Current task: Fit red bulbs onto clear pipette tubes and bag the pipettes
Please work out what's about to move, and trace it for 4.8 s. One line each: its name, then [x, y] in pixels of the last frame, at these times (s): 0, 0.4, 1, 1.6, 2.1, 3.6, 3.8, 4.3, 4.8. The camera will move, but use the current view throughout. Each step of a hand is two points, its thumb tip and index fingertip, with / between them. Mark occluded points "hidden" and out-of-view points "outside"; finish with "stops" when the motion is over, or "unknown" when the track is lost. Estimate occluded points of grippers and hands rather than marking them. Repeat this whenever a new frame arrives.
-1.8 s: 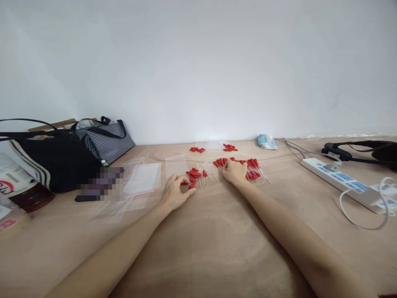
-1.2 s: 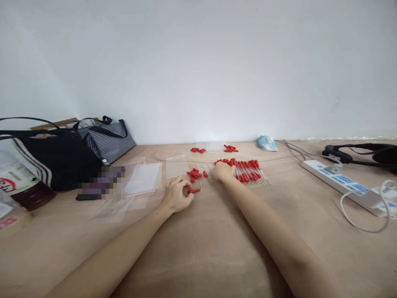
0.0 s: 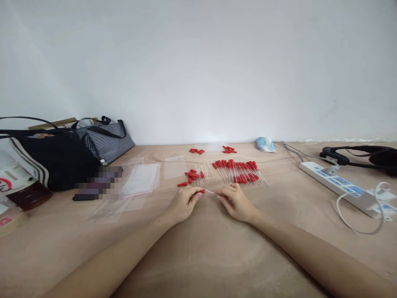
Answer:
red rubber bulb: [201, 192] [199, 199] [201, 203] [202, 200] hidden hidden hidden hidden hidden
clear pipette tube: [212, 193] [211, 199] [212, 202] [212, 202] hidden hidden hidden hidden hidden
red rubber bulb: [182, 185] [182, 185] [182, 185] [182, 185] [182, 185] [195, 196] [196, 193] [201, 196] [200, 198]
clear pipette tube: hidden hidden hidden hidden hidden [219, 193] [216, 193] [213, 197] [211, 198]
left hand: [201, 194]/[206, 194] [204, 200]/[205, 202] [206, 204]/[206, 207] [205, 202]/[206, 197] [189, 190]/[186, 184] [199, 198]/[196, 196] [197, 193]/[199, 195] [203, 197]/[206, 198] [204, 200]/[205, 203]
right hand: [220, 197]/[214, 197] [218, 201]/[213, 201] [217, 203]/[212, 205] [216, 203]/[215, 205] [227, 169]/[228, 167] [225, 197]/[221, 198] [222, 197]/[218, 197] [220, 200]/[214, 199] [220, 200]/[214, 202]

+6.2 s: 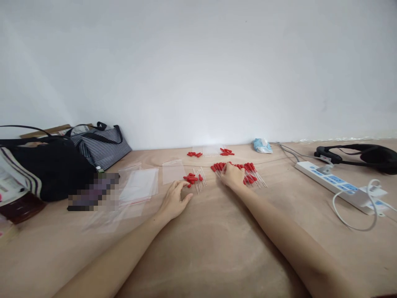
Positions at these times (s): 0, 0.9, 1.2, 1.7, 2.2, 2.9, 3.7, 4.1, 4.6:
red rubber bulb: hidden [195, 179] [198, 188] [196, 201] [200, 198] [202, 203] [201, 202] hidden hidden
clear pipette tube: hidden hidden hidden [218, 196] [215, 196] [212, 203] [209, 202] hidden hidden
left hand: [189, 195]/[191, 187] [199, 177]/[199, 177] [196, 190]/[198, 188] [201, 207]/[199, 198] [201, 200]/[204, 193] [205, 204]/[207, 208] [203, 203]/[206, 206] [196, 196]/[197, 185] [195, 200]/[198, 196]
right hand: [225, 171]/[225, 171] [203, 176]/[208, 177] [220, 182]/[221, 181] [221, 199]/[225, 194] [218, 197]/[220, 199] [214, 202]/[217, 205] [210, 202]/[210, 207] [229, 179]/[226, 180] [239, 171]/[239, 169]

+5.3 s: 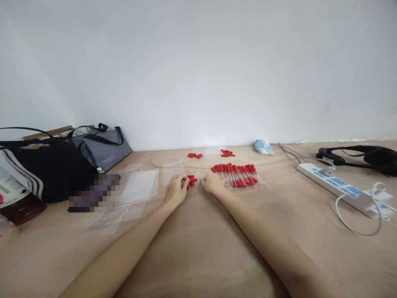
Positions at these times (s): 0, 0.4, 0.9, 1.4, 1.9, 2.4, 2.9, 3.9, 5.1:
red rubber bulb: [184, 182] [194, 201] [195, 200] [197, 204] [197, 199] [202, 202] [202, 207] [213, 174] hidden
clear pipette tube: hidden [215, 186] [219, 194] [219, 197] [215, 200] [213, 202] [213, 208] [220, 182] hidden
left hand: [187, 180]/[188, 182] [189, 198]/[193, 199] [200, 204]/[200, 203] [194, 210]/[198, 208] [197, 200]/[202, 198] [203, 204]/[208, 206] [205, 208]/[207, 211] [191, 194]/[188, 181] [186, 177]/[186, 178]
right hand: [203, 180]/[206, 181] [218, 188]/[219, 188] [222, 199]/[226, 196] [224, 197]/[227, 199] [220, 202]/[216, 202] [218, 205]/[213, 206] [216, 207]/[215, 210] [221, 185]/[217, 181] [202, 180]/[205, 182]

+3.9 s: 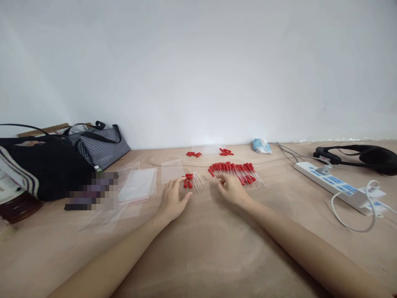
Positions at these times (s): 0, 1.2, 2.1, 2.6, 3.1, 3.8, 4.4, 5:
red rubber bulb: hidden [180, 175] [197, 198] [199, 202] [198, 207] [208, 175] [210, 168] hidden
clear pipette tube: hidden hidden [211, 198] [210, 202] [209, 207] [215, 183] hidden hidden
left hand: [189, 192]/[187, 179] [185, 176]/[184, 176] [200, 199]/[201, 200] [202, 203]/[205, 206] [204, 207]/[204, 211] [189, 194]/[188, 183] [184, 185]/[186, 183] [180, 185]/[180, 183]
right hand: [219, 183]/[215, 179] [200, 179]/[203, 180] [218, 200]/[214, 202] [216, 205]/[212, 205] [214, 207]/[209, 209] [216, 186]/[213, 184] [211, 172]/[211, 173] [198, 176]/[202, 180]

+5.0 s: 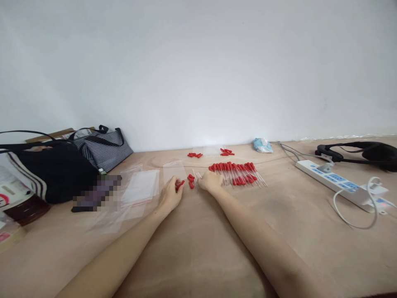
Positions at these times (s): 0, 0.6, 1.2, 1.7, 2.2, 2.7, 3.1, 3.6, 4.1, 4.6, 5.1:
red rubber bulb: [179, 185] [202, 198] [203, 200] [204, 204] [203, 201] [225, 167] hidden hidden hidden hidden hidden
clear pipette tube: hidden [217, 196] [213, 200] [212, 205] [214, 203] hidden hidden hidden hidden hidden hidden
red rubber bulb: hidden [191, 185] [191, 185] [191, 185] [191, 185] [191, 185] [190, 184] [185, 188] [200, 201] [202, 200] [203, 206]
left hand: [182, 185]/[182, 183] [205, 199]/[209, 199] [206, 202]/[208, 204] [208, 206]/[209, 209] [204, 202]/[206, 194] [192, 193]/[189, 185] [195, 187]/[193, 185] [185, 191]/[191, 185] [204, 204]/[202, 205] [205, 202]/[207, 204] [207, 208]/[207, 211]
right hand: [200, 177]/[204, 180] [223, 197]/[218, 197] [219, 202]/[214, 202] [215, 204]/[215, 210] [218, 203]/[215, 205] [227, 170]/[225, 169] [211, 174]/[211, 175] [211, 179]/[211, 179] [225, 202]/[215, 199] [220, 204]/[211, 202] [223, 205]/[215, 207]

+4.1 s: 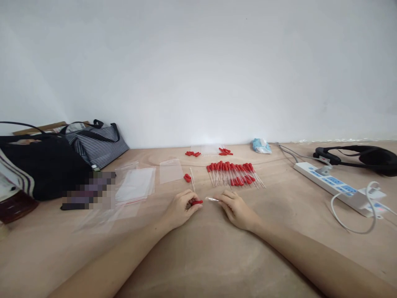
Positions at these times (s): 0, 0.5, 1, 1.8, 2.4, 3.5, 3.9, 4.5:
red rubber bulb: [197, 202] [198, 202] [200, 207] [204, 192] [204, 168] hidden hidden hidden
red rubber bulb: hidden hidden hidden hidden [187, 179] [184, 196] [195, 197] [198, 200]
clear pipette tube: [193, 186] [193, 186] [193, 186] [193, 186] [193, 186] [214, 196] [211, 195] [207, 200]
left hand: [200, 205]/[199, 206] [201, 203]/[204, 205] [203, 209]/[203, 212] [195, 197]/[193, 185] [188, 184]/[187, 178] [186, 199]/[190, 198] [196, 198]/[198, 198] [200, 202]/[203, 206]
right hand: [221, 203]/[212, 200] [217, 206]/[208, 203] [220, 206]/[211, 208] [215, 200]/[213, 201] [207, 174]/[206, 174] [215, 204]/[220, 200] [216, 196]/[217, 200] [212, 202]/[213, 207]

